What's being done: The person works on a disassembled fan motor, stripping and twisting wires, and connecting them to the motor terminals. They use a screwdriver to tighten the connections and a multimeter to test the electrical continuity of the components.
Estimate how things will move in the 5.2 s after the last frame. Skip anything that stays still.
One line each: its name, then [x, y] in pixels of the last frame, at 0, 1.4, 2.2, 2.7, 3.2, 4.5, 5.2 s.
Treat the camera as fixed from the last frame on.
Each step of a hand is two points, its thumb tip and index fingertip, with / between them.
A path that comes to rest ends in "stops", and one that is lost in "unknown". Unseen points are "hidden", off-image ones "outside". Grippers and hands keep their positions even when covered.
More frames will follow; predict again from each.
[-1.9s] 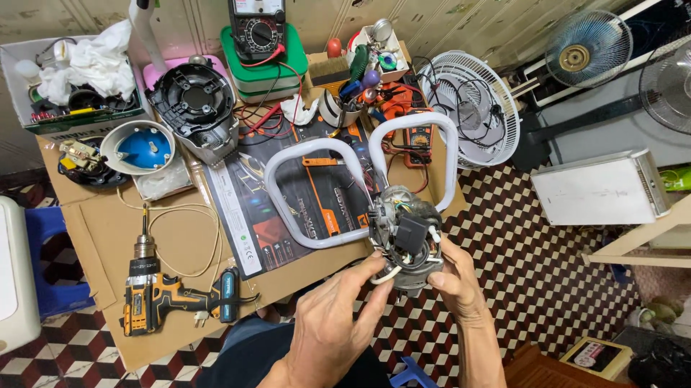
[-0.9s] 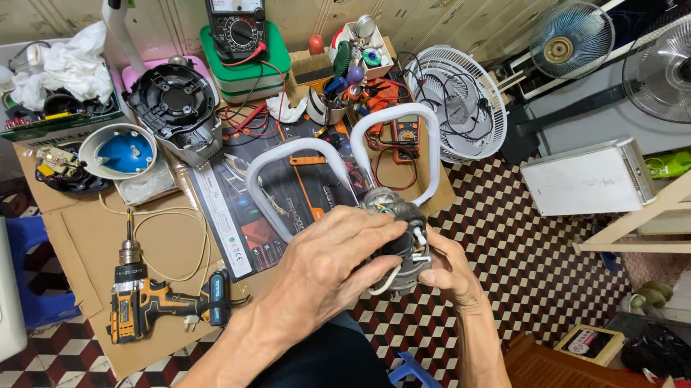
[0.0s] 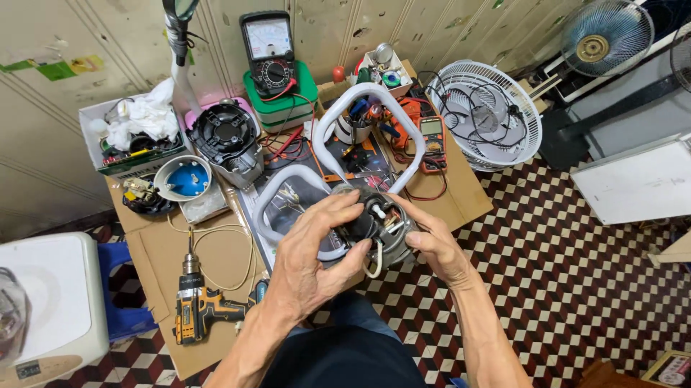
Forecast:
fan motor on gray tubular stand: [378, 224] [355, 231] [395, 297] [339, 308] [312, 277] [322, 238] [327, 229]
left hand: [364, 247]/[357, 209] [354, 251]/[316, 230] [407, 329]/[365, 328] [347, 343]/[308, 346] [309, 306]/[277, 311] [318, 258]/[279, 255] [327, 242]/[284, 249]
right hand: [412, 237]/[386, 197] [384, 206]/[359, 179] [408, 260]/[366, 232] [330, 270]/[298, 252] [303, 242]/[281, 239] [356, 247]/[344, 233] [357, 252]/[351, 241]

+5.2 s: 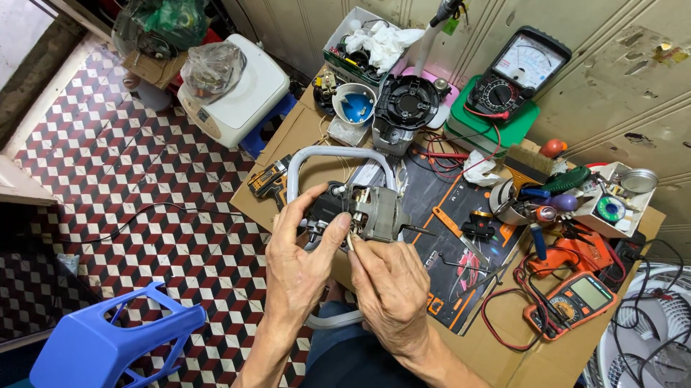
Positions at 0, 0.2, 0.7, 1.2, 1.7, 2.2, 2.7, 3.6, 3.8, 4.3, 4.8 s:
fan motor on gray tubular stand: [358, 213] [360, 214] [356, 217] [355, 218] [366, 207] [375, 211] [360, 218] [354, 224] [352, 222] [346, 220] [352, 218]
white zip tie: hidden hidden hidden hidden hidden hidden [489, 244] [425, 208] [431, 195] [372, 173] [469, 213]
left hand: [345, 220]/[323, 189] [353, 223]/[327, 188] [355, 221]/[329, 189] [358, 227]/[327, 189] [358, 217]/[329, 183] [360, 221]/[333, 186] [353, 227]/[327, 191] [349, 228]/[324, 194] stops
right hand: [354, 254]/[357, 240] [354, 257]/[357, 240] [367, 257]/[371, 237] [368, 257]/[370, 237] [590, 271]/[581, 263] [457, 276]/[461, 286] [471, 256]/[468, 251] [426, 212]/[410, 203] [430, 200]/[414, 194] [372, 180]/[373, 195] [468, 215]/[456, 201]

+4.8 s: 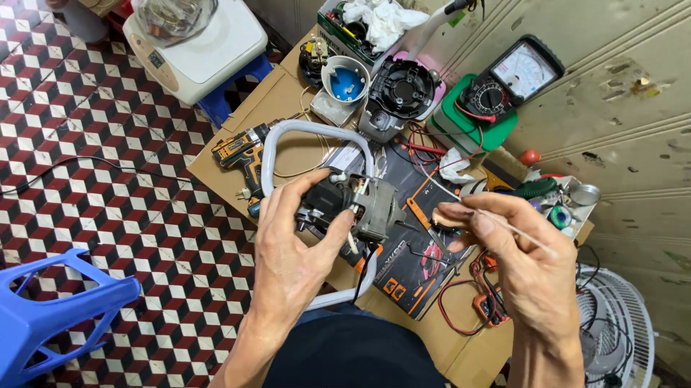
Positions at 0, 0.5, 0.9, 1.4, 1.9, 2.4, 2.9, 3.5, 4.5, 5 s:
fan motor on gray tubular stand: [354, 207] [367, 210] [358, 213] [323, 219] [303, 223] [337, 209] [346, 216] [347, 231] [366, 226] [369, 227]
white zip tie: [480, 214] [478, 243] [472, 236] [417, 228] [389, 213] [431, 216] [406, 157] [434, 184] [439, 188] [411, 187]
left hand: [349, 220]/[324, 176] [358, 226]/[332, 179] [346, 234]/[319, 189] [299, 240]/[276, 199] [277, 243]/[253, 202] [322, 230]/[297, 187] [341, 227]/[316, 179] [350, 239]/[323, 190] [366, 237]/[340, 186] [372, 236]/[348, 184]
right hand: [481, 217]/[466, 200] [481, 242]/[463, 227] [472, 240]/[452, 222] [411, 225]/[395, 206] [386, 211]/[372, 198] [425, 212]/[406, 211] [402, 160]/[397, 180] [422, 178]/[409, 196] [435, 173]/[415, 197] [402, 193]/[402, 196]

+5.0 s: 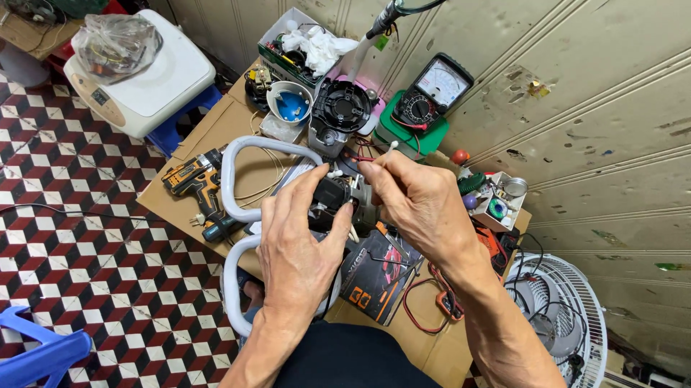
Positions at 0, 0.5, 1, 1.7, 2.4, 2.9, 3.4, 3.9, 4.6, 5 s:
fan motor on gray tubular stand: [345, 203] [341, 202] [339, 205] [332, 215] [330, 216] [338, 206] [336, 196] [337, 187] stops
white zip tie: [376, 165] [356, 156] [344, 152] [324, 162] [322, 163] [374, 198] [377, 235] [377, 252] [370, 236] [357, 231]
right hand: [369, 170]/[369, 175] [345, 168]/[367, 171] [337, 170]/[367, 179] [320, 179]/[349, 183] [319, 180]/[347, 185] [355, 209]/[359, 198] [360, 214]/[365, 200] [355, 212]/[366, 199] [354, 201]/[365, 198] [353, 203]/[366, 189]

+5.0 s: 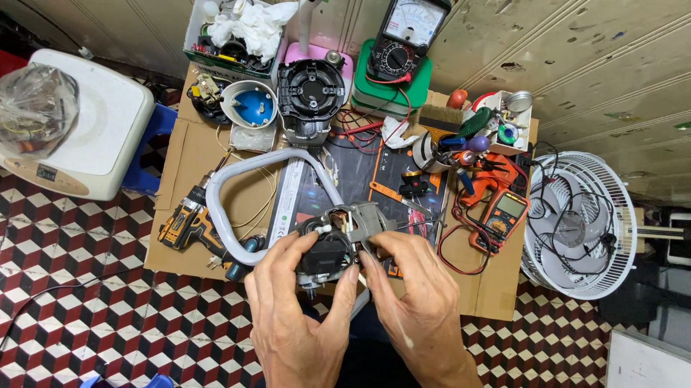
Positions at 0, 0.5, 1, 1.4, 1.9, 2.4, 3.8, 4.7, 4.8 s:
fan motor on gray tubular stand: [341, 244] [341, 241] [345, 241] [344, 239] [343, 241] [343, 241] [339, 253] [353, 264] [351, 263]
white zip tie: [384, 294] [393, 265] [400, 260] [393, 274] [394, 270] [394, 264] [352, 289] [344, 297] [343, 295]
left hand: [353, 274]/[307, 233] [352, 274]/[306, 234] [346, 277]/[305, 225] [342, 277]/[311, 234] [342, 278]/[311, 235] [341, 277]/[310, 235] [331, 286]/[299, 247] [312, 303]/[302, 264] [310, 294]/[305, 262]
right hand: [367, 258]/[376, 240] [368, 252]/[375, 241] [375, 252]/[382, 245] [373, 251]/[381, 243] [373, 255]/[380, 246] [371, 253]/[378, 245] [449, 237]/[452, 222] [398, 221]/[398, 214] [389, 231]/[392, 225]

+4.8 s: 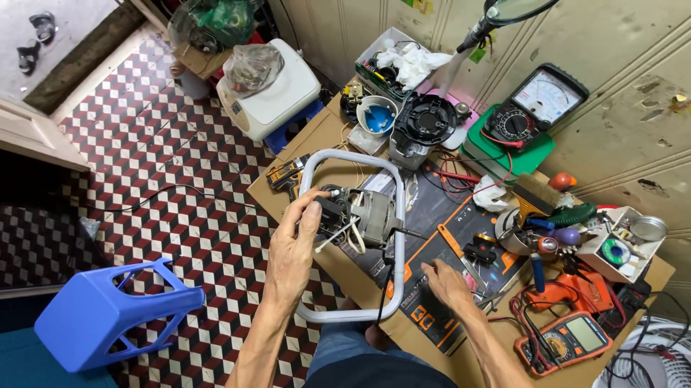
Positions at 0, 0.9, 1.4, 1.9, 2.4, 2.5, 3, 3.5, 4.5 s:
fan motor on gray tubular stand: [356, 216] [386, 217] [383, 216] [389, 216] [392, 216] [392, 216] [382, 219] [373, 219] [374, 219]
white zip tie: [337, 234] [388, 236] [381, 236] [379, 234] [378, 237] [379, 237] [378, 241] [377, 221] [354, 247]
left hand: [314, 209]/[326, 197] [373, 202]/[366, 195] [369, 201]/[361, 194] [370, 201]/[360, 196] [378, 210]/[368, 189] [374, 210]/[367, 188] [374, 234]/[362, 195] [367, 234]/[358, 193] [354, 238]/[346, 193]
right hand: [424, 265]/[432, 266] [406, 256]/[414, 240] [390, 258]/[393, 240] [381, 254]/[384, 237] [379, 256]/[382, 238] [378, 255]/[382, 238] [386, 267]/[389, 247] [395, 237]/[394, 221] [394, 263]/[403, 236]

